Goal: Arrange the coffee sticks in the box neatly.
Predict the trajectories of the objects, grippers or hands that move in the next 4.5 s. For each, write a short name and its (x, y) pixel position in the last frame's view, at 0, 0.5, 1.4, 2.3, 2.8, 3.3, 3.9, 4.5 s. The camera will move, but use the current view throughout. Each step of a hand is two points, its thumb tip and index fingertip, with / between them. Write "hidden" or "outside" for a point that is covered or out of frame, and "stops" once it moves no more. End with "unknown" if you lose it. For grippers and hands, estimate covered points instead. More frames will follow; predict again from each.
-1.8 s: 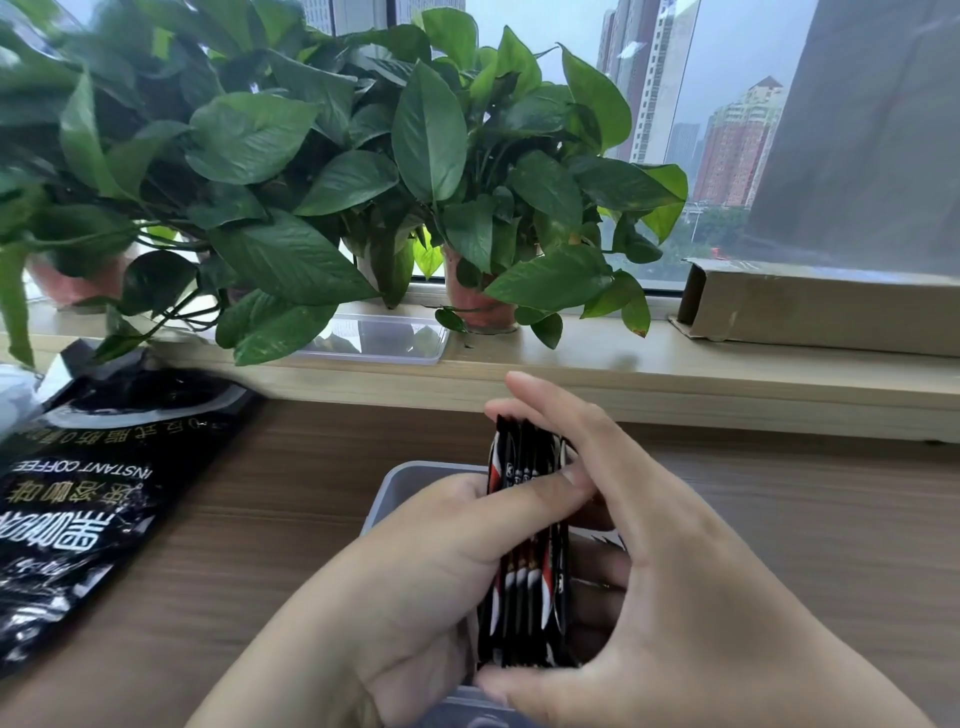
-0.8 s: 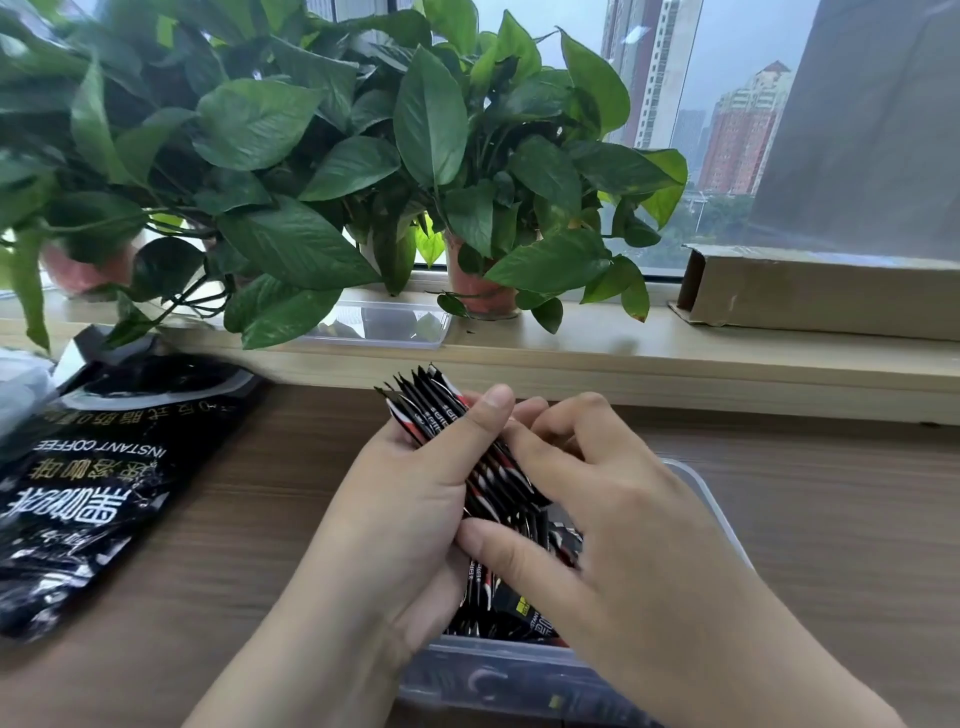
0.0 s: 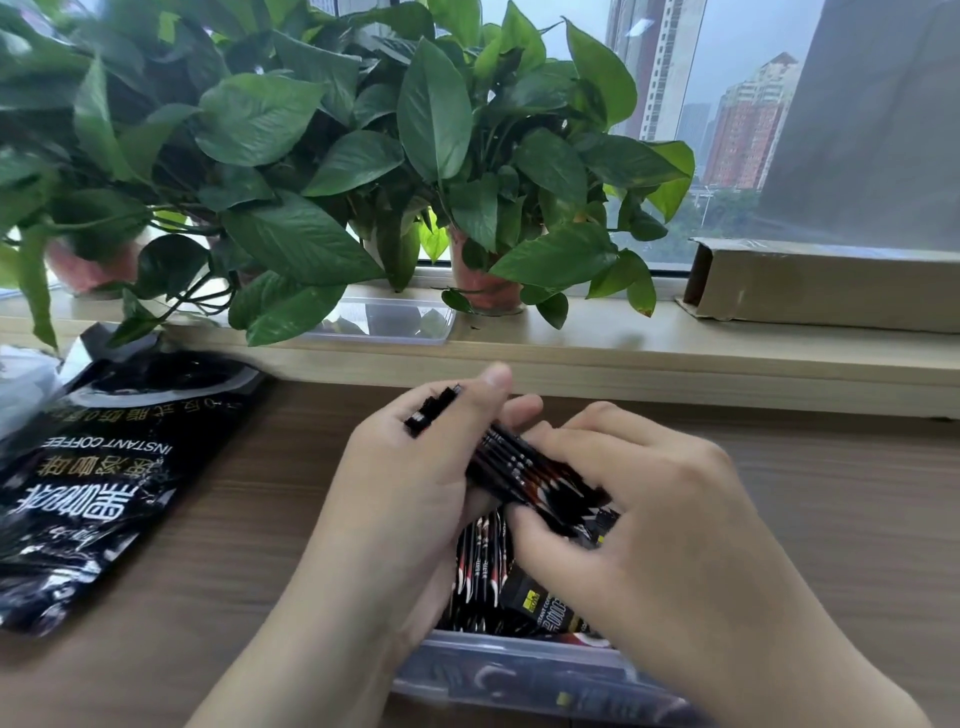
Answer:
bundle of black coffee sticks: (518, 470) (670, 439) (656, 466) (660, 461) (580, 562) (546, 570) (547, 604) hidden
left hand: (499, 367)/(509, 397) (431, 489)/(450, 502) (506, 557)/(572, 571) (547, 652)/(578, 615) (521, 643)/(559, 606) (526, 639)/(532, 625) (509, 636)/(555, 560) (508, 630)/(610, 598)
right hand: (525, 507)/(507, 477) (651, 448)/(650, 428) (639, 470)/(637, 482) (640, 466)/(640, 471) (590, 586)/(630, 588) (542, 600)/(583, 581) (531, 582)/(579, 601) (611, 528)/(575, 533)

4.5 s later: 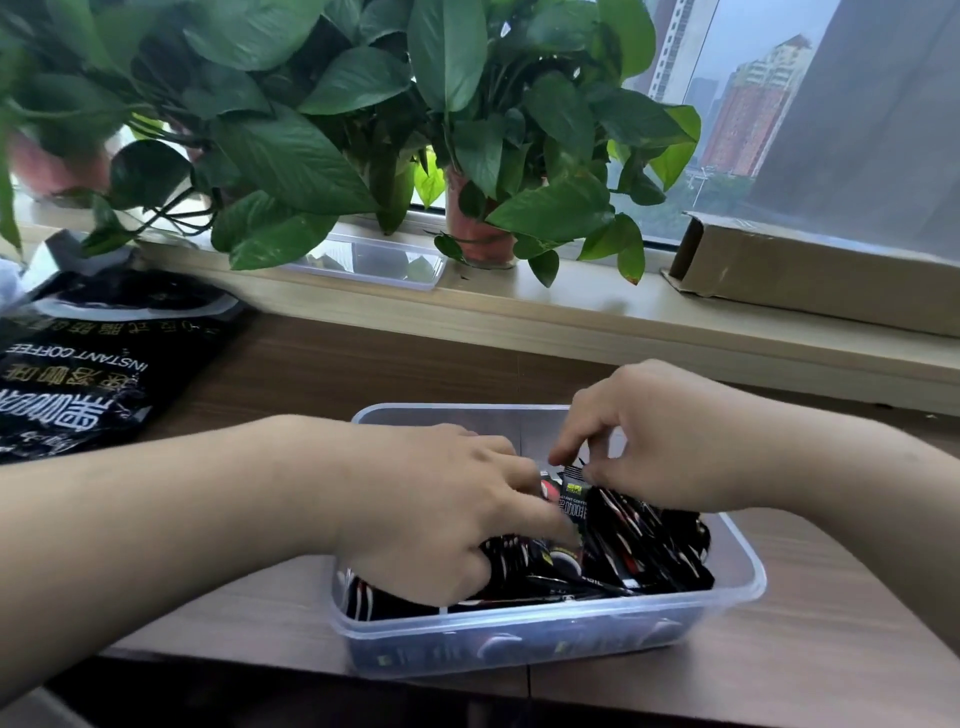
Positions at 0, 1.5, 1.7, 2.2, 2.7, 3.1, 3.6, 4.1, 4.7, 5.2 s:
bundle of black coffee sticks: hidden hidden (575, 548) (578, 502) (570, 456) (496, 438) (468, 377) (501, 388) (498, 380) (499, 388)
left hand: (479, 550)/(574, 530) (470, 544)/(534, 547) (479, 543)/(536, 550) (472, 544)/(557, 536) (536, 383)/(522, 431) (506, 368)/(525, 392) (457, 350)/(492, 355) (493, 380)/(511, 361) (494, 350)/(504, 351) (499, 369)/(545, 363)
right hand: (582, 469)/(548, 471) (595, 533)/(535, 541) (604, 522)/(571, 545) (621, 477)/(609, 509) (626, 430)/(566, 433) (541, 441)/(502, 404) (559, 375)/(543, 375) (506, 387)/(518, 374) (492, 403)/(521, 352) (502, 397)/(499, 338)

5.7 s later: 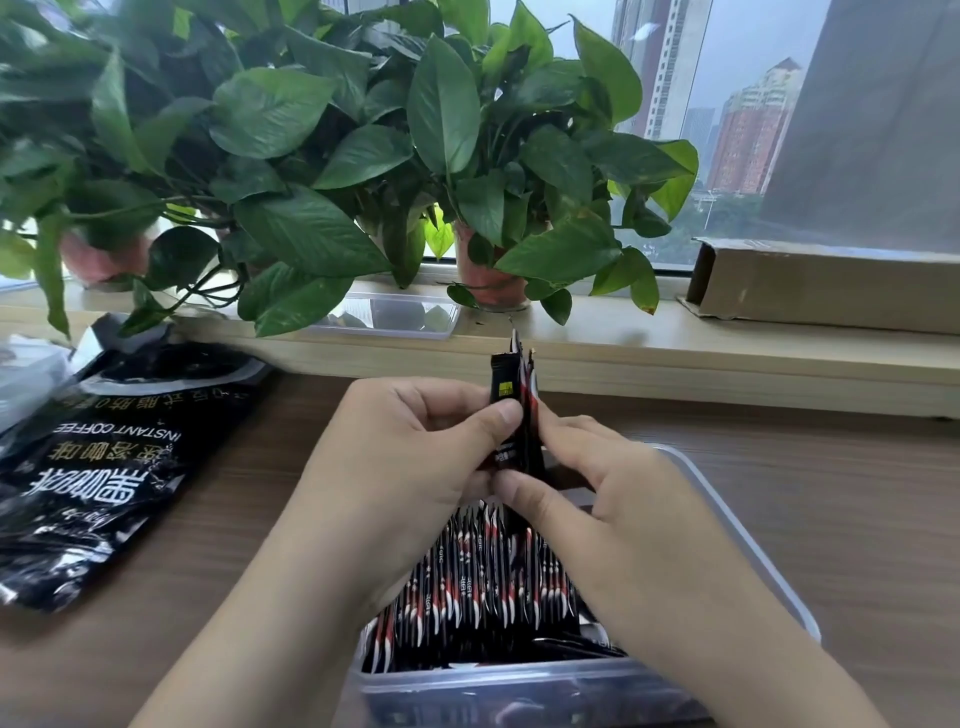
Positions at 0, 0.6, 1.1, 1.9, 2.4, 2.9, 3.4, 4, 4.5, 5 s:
bundle of black coffee sticks: (518, 435) (552, 440) (578, 431) (620, 396) (729, 365) (535, 422) (522, 434) (531, 441) (526, 428) (521, 426)
left hand: (518, 409)/(540, 419) (541, 437)/(559, 459) (542, 437)/(565, 446) (573, 468)/(593, 424) (515, 444)/(533, 467) (545, 441)/(585, 418) (552, 413)/(481, 281) (545, 380)/(525, 383) (535, 371)/(503, 386) (529, 365)/(484, 391)
right hand: (499, 469)/(491, 389) (550, 449)/(526, 415) (580, 426)/(558, 418) (606, 400)/(585, 397) (699, 391)/(678, 375) (519, 447)/(508, 374) (533, 477)/(487, 380) (544, 484)/(522, 420) (540, 474)/(549, 390) (543, 413)/(524, 399)

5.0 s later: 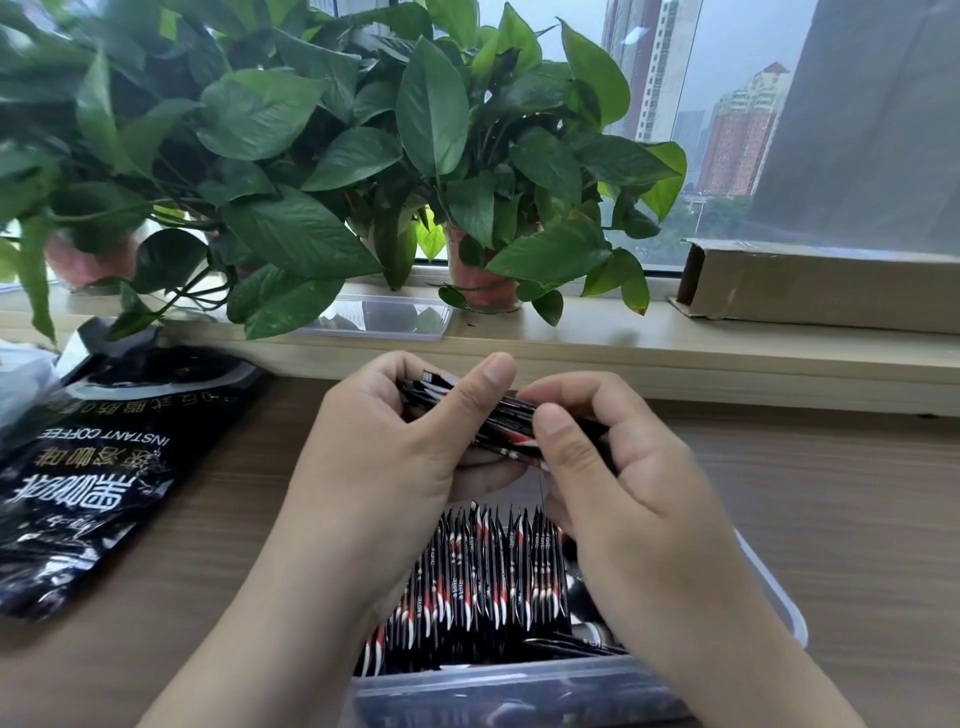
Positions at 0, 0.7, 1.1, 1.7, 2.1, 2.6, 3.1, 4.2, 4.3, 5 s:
bundle of black coffee sticks: (510, 426) (500, 455) (519, 448) (545, 467) (645, 431) (632, 453) (620, 481) (557, 568) (552, 569) (562, 588)
left hand: (516, 365)/(473, 392) (507, 380)/(496, 420) (523, 429)/(517, 430) (545, 435)/(522, 434) (494, 430)/(540, 430) (517, 573)/(564, 574) (525, 565)/(576, 565) (522, 564)/(581, 535) (521, 568)/(587, 546) (520, 604)/(574, 560)
right hand: (531, 413)/(513, 399) (486, 488)/(492, 424) (524, 480)/(514, 426) (557, 501)/(544, 468) (652, 464)/(657, 465) (636, 480)/(644, 488) (619, 521)/(643, 523) (549, 583)/(571, 560) (549, 583)/(571, 565) (594, 565)/(582, 580)

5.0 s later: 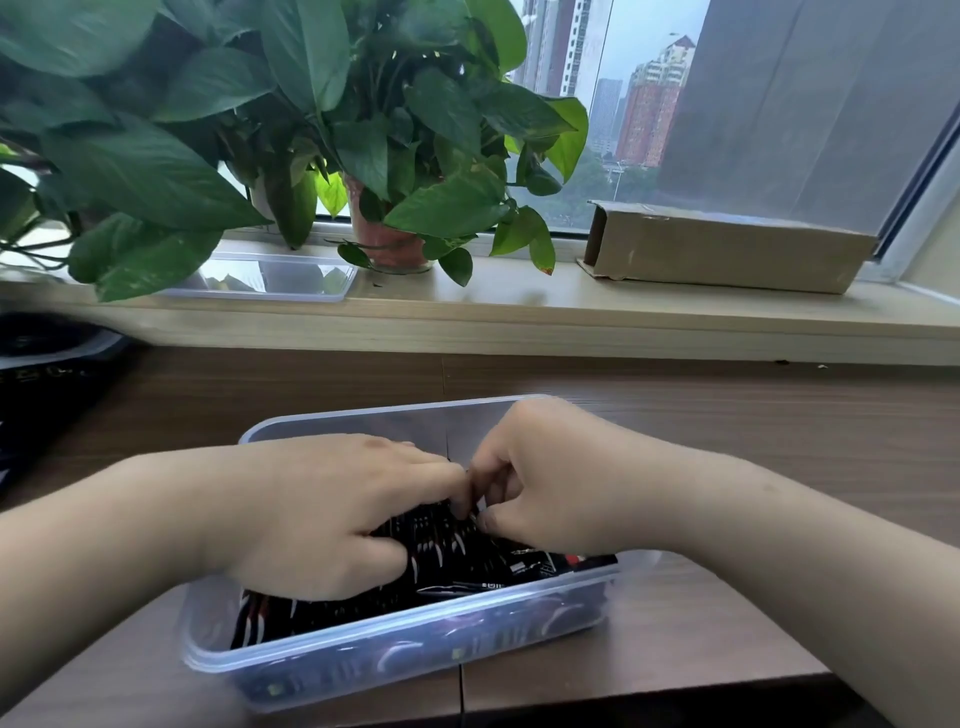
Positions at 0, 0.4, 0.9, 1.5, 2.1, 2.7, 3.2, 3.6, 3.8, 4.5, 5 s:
small bunch of black coffee sticks: hidden hidden hidden hidden (517, 519) (506, 391) (452, 398) (449, 390) (428, 390) (407, 380) (380, 314)
left hand: (412, 557)/(473, 510) (418, 555)/(504, 542) (433, 545)/(493, 546) (411, 545)/(485, 545) (421, 539)/(501, 526) (531, 489)/(520, 332) (464, 443)/(483, 356) (439, 422)/(469, 388) (426, 411)/(440, 371) (398, 371)/(403, 340) (360, 304)/(369, 299)
right hand: (487, 512)/(476, 527) (550, 514)/(496, 544) (532, 518)/(501, 539) (534, 498)/(495, 526) (519, 481)/(510, 504) (485, 404)/(494, 380) (464, 366)/(462, 383) (446, 368)/(453, 354) (437, 414)/(444, 367) (440, 405)/(439, 359) (422, 353)/(399, 336)

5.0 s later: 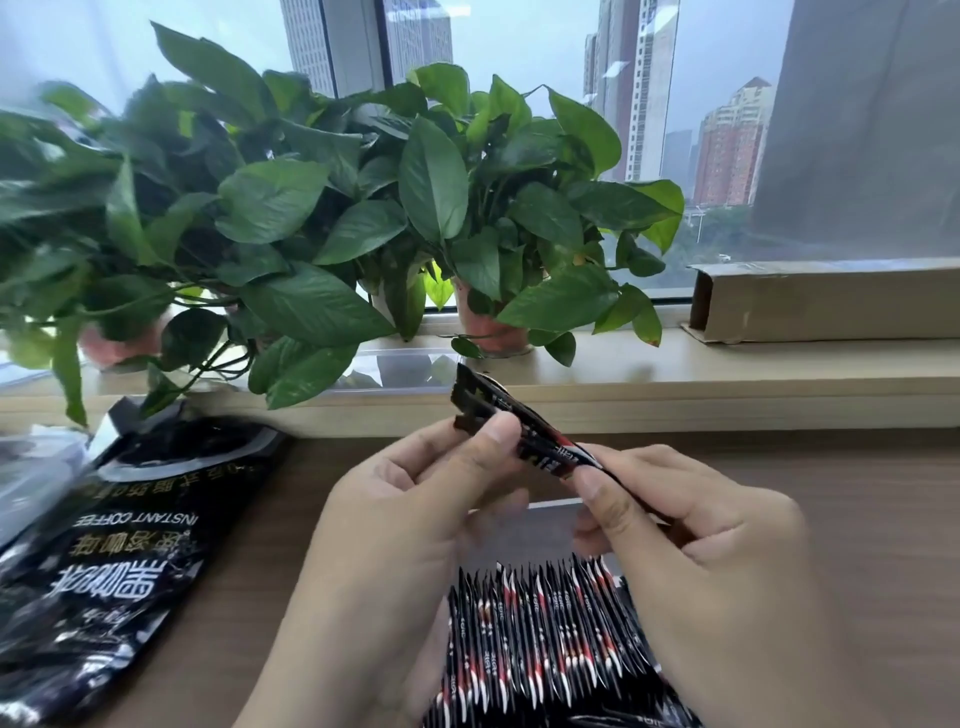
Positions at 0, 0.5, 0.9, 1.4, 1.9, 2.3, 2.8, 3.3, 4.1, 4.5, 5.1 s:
small bunch of black coffee sticks: (533, 438) (516, 474) (512, 488) (536, 531) (536, 533) (535, 537) (539, 533) (536, 529) (525, 512) (536, 511) (520, 498)
few black and red coffee sticks: (689, 634) (689, 634) (689, 634) (689, 634) (679, 612) (672, 597) (585, 518) (543, 508) (539, 520) (553, 515) (539, 501)
left hand: (521, 435)/(518, 421) (517, 437)/(533, 445) (526, 465)/(537, 472) (558, 507)/(560, 520) (556, 511)/(555, 519) (558, 515)/(557, 520) (567, 519)/(573, 517) (568, 514)/(582, 501) (539, 489)/(472, 382) (524, 480)/(501, 431) (518, 477)/(502, 438)
right hand: (573, 473)/(553, 460) (567, 528)/(530, 497) (624, 517)/(608, 486) (669, 577)/(676, 566) (647, 635)/(680, 614) (649, 570)/(658, 567) (582, 485)/(596, 461) (558, 502)/(520, 476) (543, 599)/(524, 491) (555, 573)/(530, 456) (604, 531)/(609, 523)

